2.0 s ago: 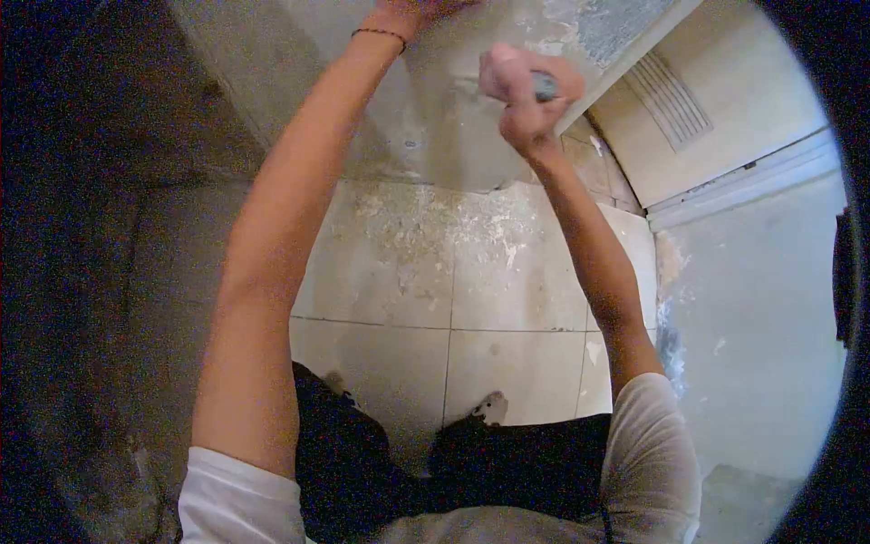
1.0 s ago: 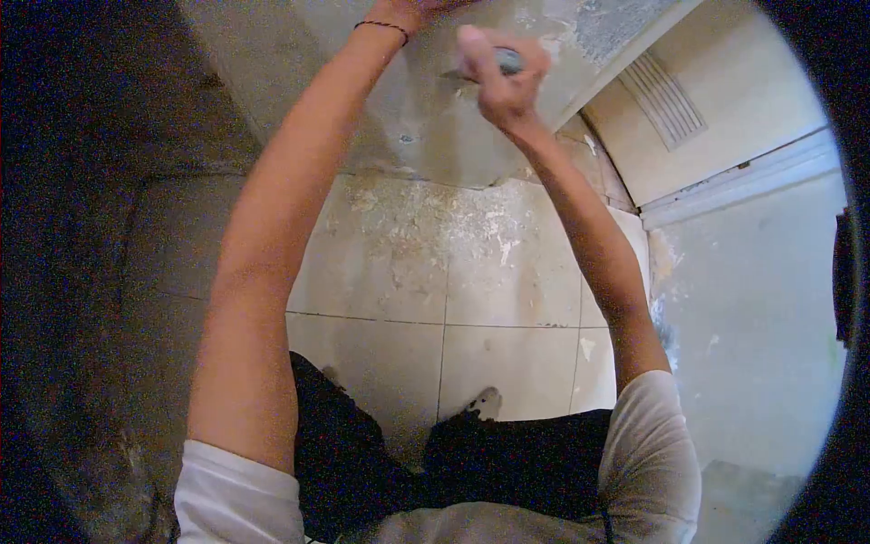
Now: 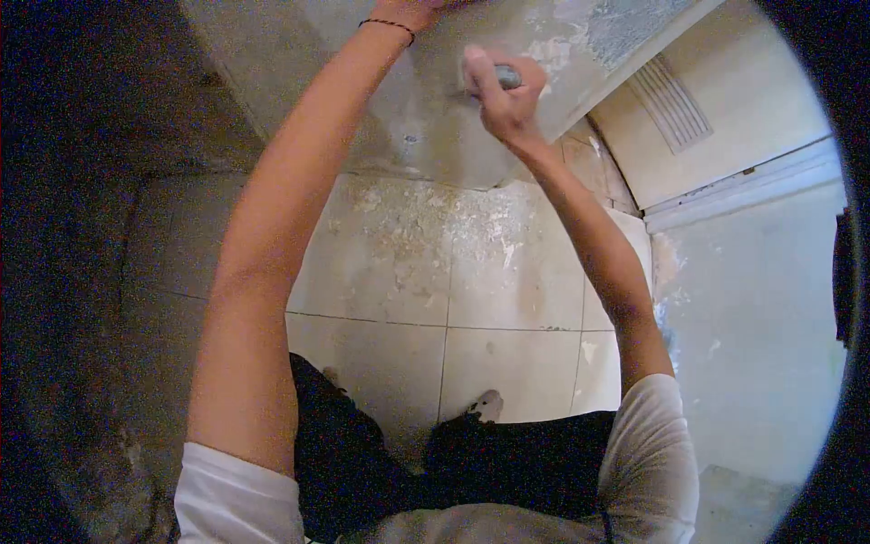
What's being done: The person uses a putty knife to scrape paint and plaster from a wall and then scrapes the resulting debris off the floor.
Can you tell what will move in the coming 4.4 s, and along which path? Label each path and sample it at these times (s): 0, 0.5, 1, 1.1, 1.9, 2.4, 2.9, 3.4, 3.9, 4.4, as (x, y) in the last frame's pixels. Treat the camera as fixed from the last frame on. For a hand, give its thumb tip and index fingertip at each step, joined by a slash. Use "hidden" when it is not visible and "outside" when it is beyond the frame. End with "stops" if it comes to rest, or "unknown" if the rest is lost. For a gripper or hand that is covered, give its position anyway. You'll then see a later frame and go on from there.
putty knife with grey handle: (495, 79) (514, 90) (495, 77) (496, 82) (508, 71) (514, 72) (500, 68) (489, 61) (495, 80) (514, 82)
right hand: (468, 55)/(471, 75) (479, 64)/(479, 78) (471, 52)/(472, 70) (479, 54)/(478, 71) (470, 39)/(475, 61) (483, 36)/(483, 72) (468, 29)/(466, 57) (456, 28)/(455, 56) (459, 53)/(459, 72) (494, 85)/(501, 67)

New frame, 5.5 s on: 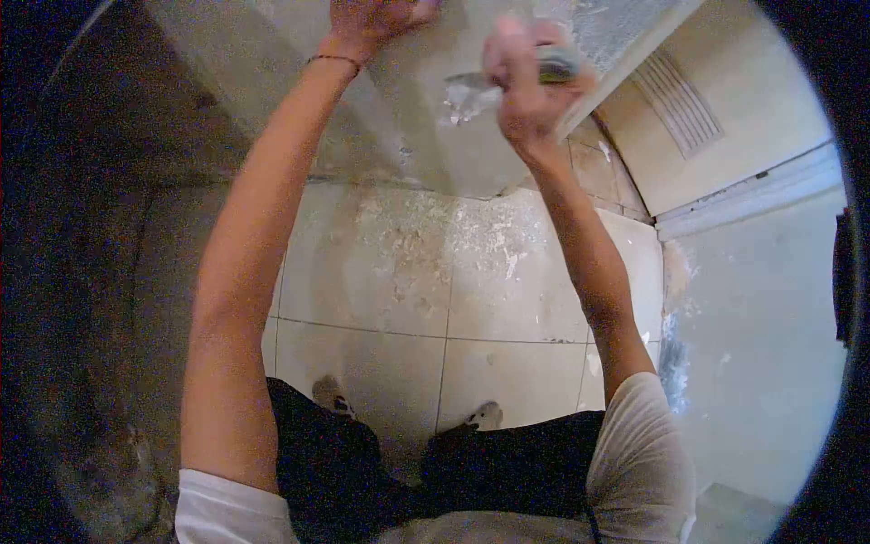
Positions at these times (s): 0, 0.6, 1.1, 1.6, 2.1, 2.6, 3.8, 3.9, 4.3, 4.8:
putty knife with grey handle: (517, 73) (474, 91) (490, 94) (466, 101) (468, 117) (484, 117) outside (562, 38) (525, 24) (538, 36)
right hand: (502, 26)/(496, 57) (442, 62)/(454, 76) (464, 64)/(476, 92) (439, 78)/(464, 105) (430, 97)/(452, 115) (460, 90)/(471, 117) outside outside/(571, 1) outside/(497, 17) outside/(513, 23)

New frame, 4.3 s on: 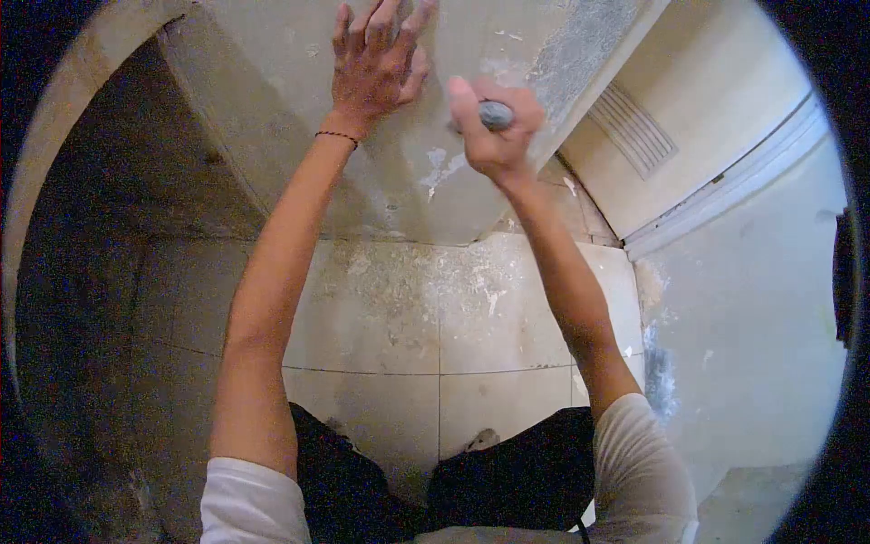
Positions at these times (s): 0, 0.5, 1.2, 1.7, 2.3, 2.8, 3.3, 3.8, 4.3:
putty knife with grey handle: (487, 117) (496, 127) (521, 119) (526, 104) (543, 45) (563, 67) (609, 92) (572, 92) (638, 105)
left hand: (413, 51)/outside (418, 50)/outside (414, 51)/outside (413, 51)/outside (403, 54)/outside (386, 43)/outside (390, 38)/outside stops
right hand: (457, 82)/(467, 111) (475, 85)/(478, 116) (546, 79)/(541, 103) (542, 55)/(538, 93) outside/(564, 7) outside/(587, 47) (639, 28)/(626, 84) (587, 33)/(581, 78) (678, 50)/(649, 87)

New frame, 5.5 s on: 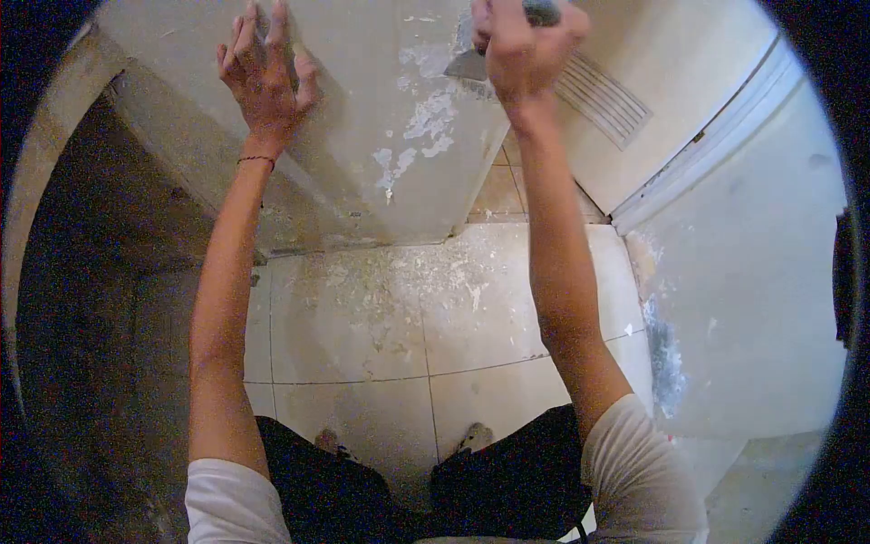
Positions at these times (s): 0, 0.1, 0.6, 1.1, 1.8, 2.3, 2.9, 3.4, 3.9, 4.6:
putty knife with grey handle: (492, 45) (506, 40) (527, 35) (502, 47) (470, 50) (485, 53) (470, 50) (463, 55) (420, 84) (356, 129)
right hand: outside/(494, 16) outside/(506, 8) outside/(527, 11) outside/(525, 13) outside/(467, 17) outside/(481, 38) outside/(462, 31) outside/(455, 31) (405, 36)/(411, 79) (310, 101)/(329, 129)

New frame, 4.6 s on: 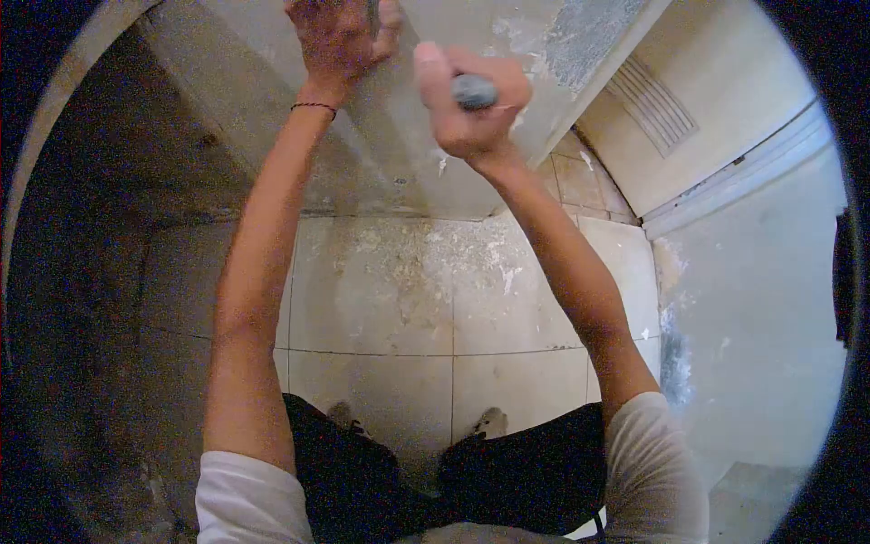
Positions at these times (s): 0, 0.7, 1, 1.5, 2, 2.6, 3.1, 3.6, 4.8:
putty knife with grey handle: (468, 90) (430, 117) (416, 115) (431, 136) (442, 141) (455, 160) (426, 173) (402, 194) (320, 227)
left hand: outside (377, 5)/outside (382, 5)/outside (378, 6)/outside (380, 8)/outside (377, 10)/outside (379, 5)/outside outside outside
right hand: (422, 47)/(431, 84) (425, 76)/(425, 95) (400, 80)/(410, 108) (407, 105)/(407, 127) (419, 102)/(419, 127) (450, 128)/(447, 159) (410, 158)/(420, 179) (363, 212)/(376, 220) (335, 235)/(332, 222)

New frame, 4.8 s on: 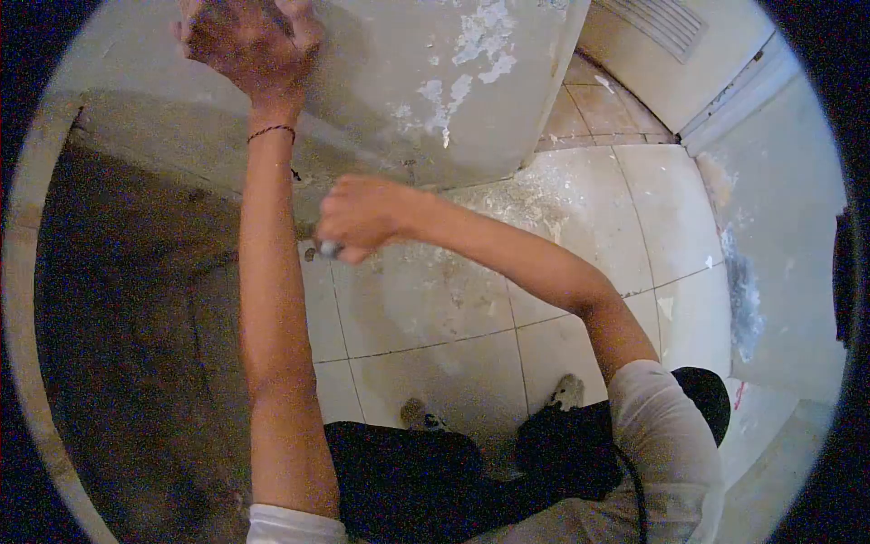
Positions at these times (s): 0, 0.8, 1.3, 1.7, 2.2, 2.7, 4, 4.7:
putty knife with grey handle: (329, 245) (346, 234) (331, 279) (344, 254) (360, 224) (346, 267) (346, 258) (328, 283)
right hand: (348, 248)/(340, 235) (360, 252)/(360, 245) (348, 280)/(350, 269) unknown

